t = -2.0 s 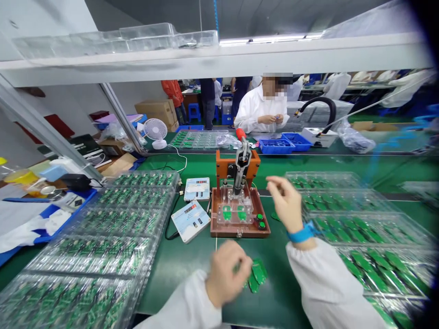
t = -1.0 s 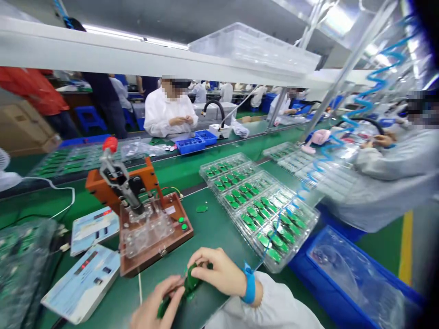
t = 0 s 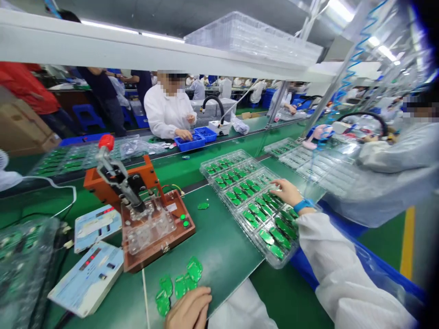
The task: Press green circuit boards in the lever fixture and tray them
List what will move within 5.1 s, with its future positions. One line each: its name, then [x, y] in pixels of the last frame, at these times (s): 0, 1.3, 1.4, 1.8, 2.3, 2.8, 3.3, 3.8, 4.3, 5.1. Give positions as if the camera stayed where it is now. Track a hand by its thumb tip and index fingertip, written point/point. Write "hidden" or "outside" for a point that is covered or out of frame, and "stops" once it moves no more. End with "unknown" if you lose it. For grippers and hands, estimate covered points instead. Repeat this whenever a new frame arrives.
red-handled fixture lever: [106, 143] [106, 143] [106, 143] [106, 143] [106, 143] [106, 143] [114, 144] [78, 199] [116, 208] [122, 205]
green circuit board: [166, 285] [140, 243] [143, 237] [146, 236] [145, 238] [143, 241] [137, 242] stops
green circuit board: [195, 268] [194, 268] [195, 268] [184, 256] [163, 229] [158, 232] [123, 250] [123, 250] [123, 250] hidden
left hand: [206, 307]/[213, 300] [140, 253]/[141, 247] [143, 245]/[144, 240] [146, 243]/[147, 239] [145, 245]/[148, 238] [143, 250]/[145, 238] [169, 266]/[170, 266] [169, 265]/[170, 266] [168, 264]/[170, 265] [114, 267]/[108, 231]
right hand: [268, 185]/[271, 184] [199, 287]/[189, 270] [200, 283]/[190, 271] [189, 264]/[183, 257] [166, 234]/[161, 227] [167, 226]/[163, 222] [108, 128]/[109, 135] [80, 203]/[35, 181] [136, 229]/[93, 228] [134, 233]/[101, 230]

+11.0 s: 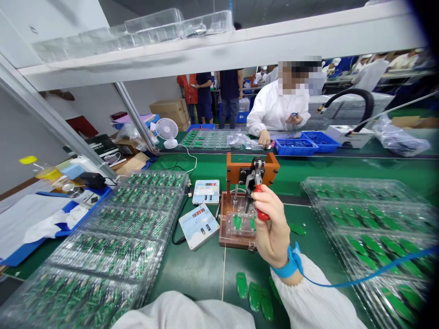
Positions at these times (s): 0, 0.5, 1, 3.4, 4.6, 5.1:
red-handled fixture lever: [261, 203] [277, 153] [256, 134] stops
green circuit board: [252, 223] [252, 223] [252, 223] outside hidden hidden
green circuit board: [241, 284] [241, 284] [241, 284] [241, 284] [239, 230] [240, 227]
green circuit board: [275, 288] [275, 288] [275, 288] [275, 288] [263, 232] [257, 225]
right hand: [256, 218]/[253, 203] [283, 148]/[264, 130] [281, 160]/[279, 146] [415, 233]/[417, 231] [261, 241]/[260, 232] [253, 231]/[252, 224]

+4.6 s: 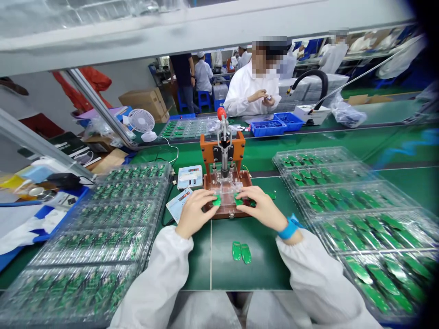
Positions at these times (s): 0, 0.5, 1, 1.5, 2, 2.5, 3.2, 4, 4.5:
red-handled fixture lever: [222, 113] [222, 113] [222, 113] [220, 100] [222, 159] [223, 162] stops
left hand: [217, 206]/[217, 200] [218, 201]/[221, 196] [232, 232]/[237, 228] [237, 239]/[241, 234] [236, 236]/[241, 236] [213, 213]/[212, 221] [195, 210]/[196, 183] [189, 213]/[190, 182] [192, 209]/[191, 186]
right hand: [237, 207]/[236, 201] [231, 202]/[230, 196] [247, 177]/[244, 171] [215, 75]/[206, 92] [231, 176]/[214, 164] [224, 188]/[215, 177] [223, 189]/[215, 177] [223, 190]/[216, 178] [226, 187]/[216, 177]

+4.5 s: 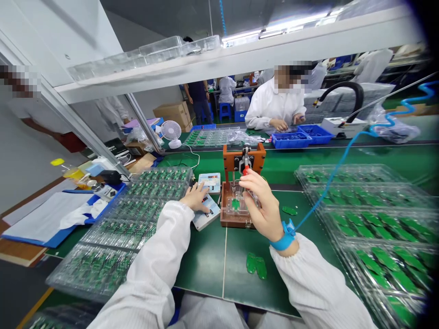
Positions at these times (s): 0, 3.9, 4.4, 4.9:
red-handled fixture lever: [246, 172] [247, 177] [249, 152] [245, 126]
right hand: [246, 195]/[238, 184] [246, 192]/[239, 179] [251, 161]/[238, 148] [261, 143]/[258, 134]

